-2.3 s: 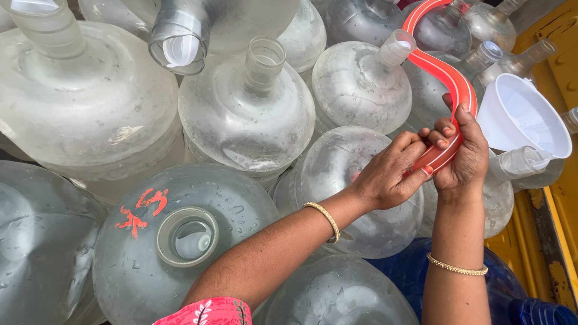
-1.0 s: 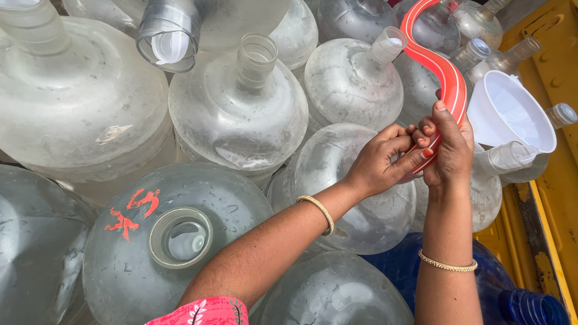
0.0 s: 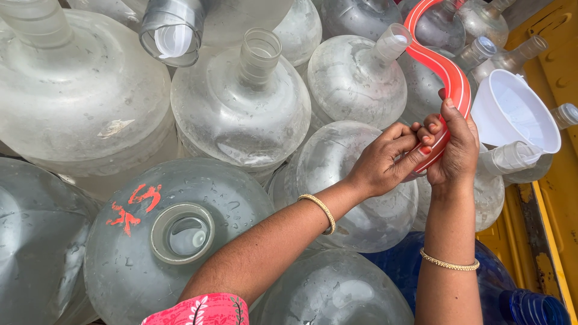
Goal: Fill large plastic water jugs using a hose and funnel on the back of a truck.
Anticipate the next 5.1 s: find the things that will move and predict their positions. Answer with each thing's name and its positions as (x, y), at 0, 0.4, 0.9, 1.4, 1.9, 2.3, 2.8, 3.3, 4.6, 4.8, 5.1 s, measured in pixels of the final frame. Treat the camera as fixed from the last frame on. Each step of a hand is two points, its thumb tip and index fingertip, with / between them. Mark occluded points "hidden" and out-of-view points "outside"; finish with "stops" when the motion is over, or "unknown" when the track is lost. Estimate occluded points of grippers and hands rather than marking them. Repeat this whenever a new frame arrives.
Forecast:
right hand: (452, 103)/(441, 93) (464, 100)/(442, 94) (452, 100)/(439, 96) stops

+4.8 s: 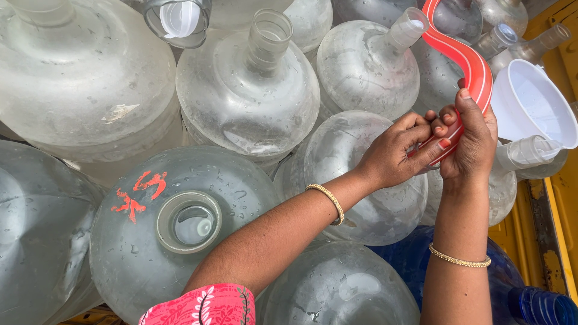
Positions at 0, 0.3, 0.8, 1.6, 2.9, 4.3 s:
left hand: (444, 146)/(438, 143) (444, 146)/(438, 143) (446, 146)/(438, 146) (433, 146)/(439, 148) (435, 149)/(432, 146) (436, 164)/(437, 142)
right hand: (467, 92)/(462, 87) (469, 91)/(460, 86) (474, 91)/(462, 84) (480, 90)/(469, 85) (477, 90)/(464, 82) (476, 93)/(467, 88)

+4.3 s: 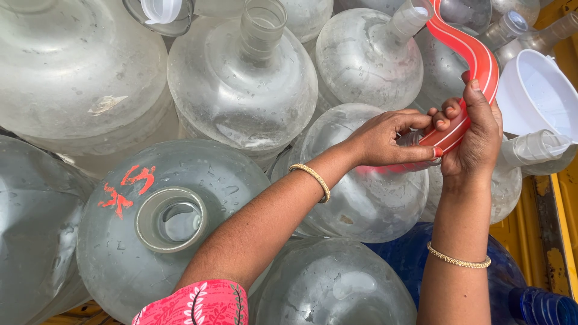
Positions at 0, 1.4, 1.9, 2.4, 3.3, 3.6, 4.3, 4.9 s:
red hose with white stripes: (482, 61) (483, 58) (477, 55) (483, 54) (485, 62) (484, 66) (495, 74) (495, 70)
left hand: (436, 160)/(438, 137) (441, 158)/(427, 144) (442, 155)/(426, 144) (445, 156)/(432, 141) (440, 161)/(439, 133) (439, 161)/(441, 131) (440, 159)/(446, 129) (444, 153)/(440, 125)
right hand: (478, 85)/(469, 80) (465, 83)/(467, 79) (465, 81)/(462, 79) (470, 82)/(468, 78) (485, 85)/(469, 77) (478, 87)/(468, 79) stops

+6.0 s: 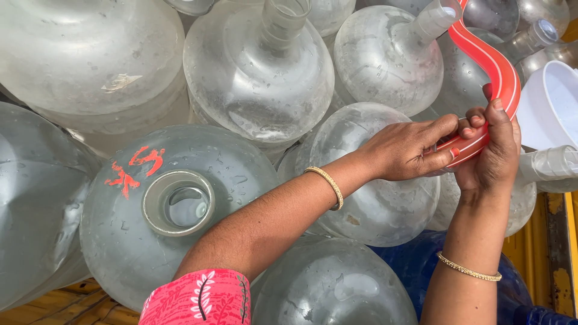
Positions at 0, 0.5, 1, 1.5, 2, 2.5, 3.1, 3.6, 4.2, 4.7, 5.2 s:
red hose with white stripes: (502, 74) (495, 78) (499, 76) (507, 81) (508, 85) (508, 88) (501, 89) (502, 88) stops
left hand: (449, 158)/(451, 138) (450, 158)/(450, 141) (455, 164)/(449, 137) (460, 186)/(457, 134) (460, 184)/(460, 132) (453, 183)/(466, 106) (451, 185)/(460, 119) (451, 187)/(459, 116) (451, 185)/(471, 101) (464, 182)/(477, 104) (464, 171)/(476, 106)
right hand: (500, 104)/(489, 89) (494, 102)/(482, 93) (500, 104)/(485, 93) (506, 106)/(489, 95) (507, 107)/(490, 91) (468, 120)/(471, 89) (459, 121)/(476, 93) (461, 117)/(475, 92) (465, 117)/(476, 90) (470, 118)/(478, 90) (471, 119)/(478, 92)

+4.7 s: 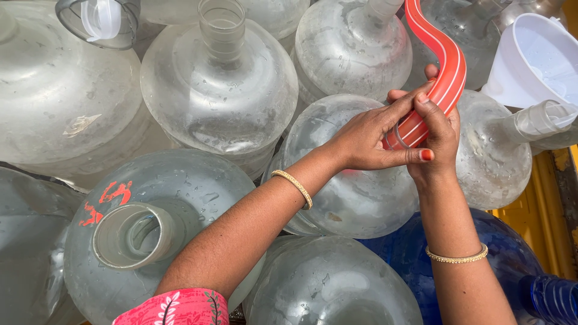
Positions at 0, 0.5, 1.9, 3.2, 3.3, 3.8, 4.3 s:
red hose with white stripes: (452, 60) (452, 60) (472, 45) (449, 61) stops
left hand: (429, 164)/(430, 82) (429, 152)/(430, 84) (413, 131)/(423, 93) (407, 125)/(420, 104) (409, 128)/(420, 107) (408, 133)/(420, 103) (407, 131)/(420, 96)
right hand: (424, 98)/(430, 68) (424, 99)/(430, 69) (421, 99)/(450, 64) (420, 93)/(421, 64) stops

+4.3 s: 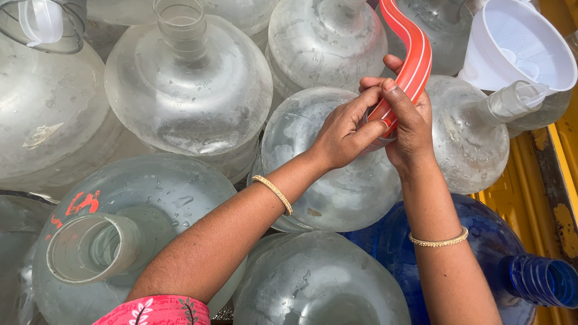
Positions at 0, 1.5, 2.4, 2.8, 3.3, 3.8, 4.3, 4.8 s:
red hose with white stripes: (418, 51) (413, 52) (412, 60) (404, 57) (402, 66) (400, 73) (402, 65) (398, 71)
white plastic jug cap: (530, 95) (530, 95) (530, 95) (528, 84) (538, 68) outside outside outside
left hand: (382, 125)/(393, 88) (387, 122)/(395, 93) (379, 127)/(397, 102) (377, 126)/(392, 106) (378, 133)/(391, 113) stops
right hand: (387, 84)/(389, 59) (387, 84)/(386, 62) (411, 83)/(418, 81) (515, 84)/(544, 74) (558, 49)/(567, 42) outside/(413, 317) outside/(359, 321) outside

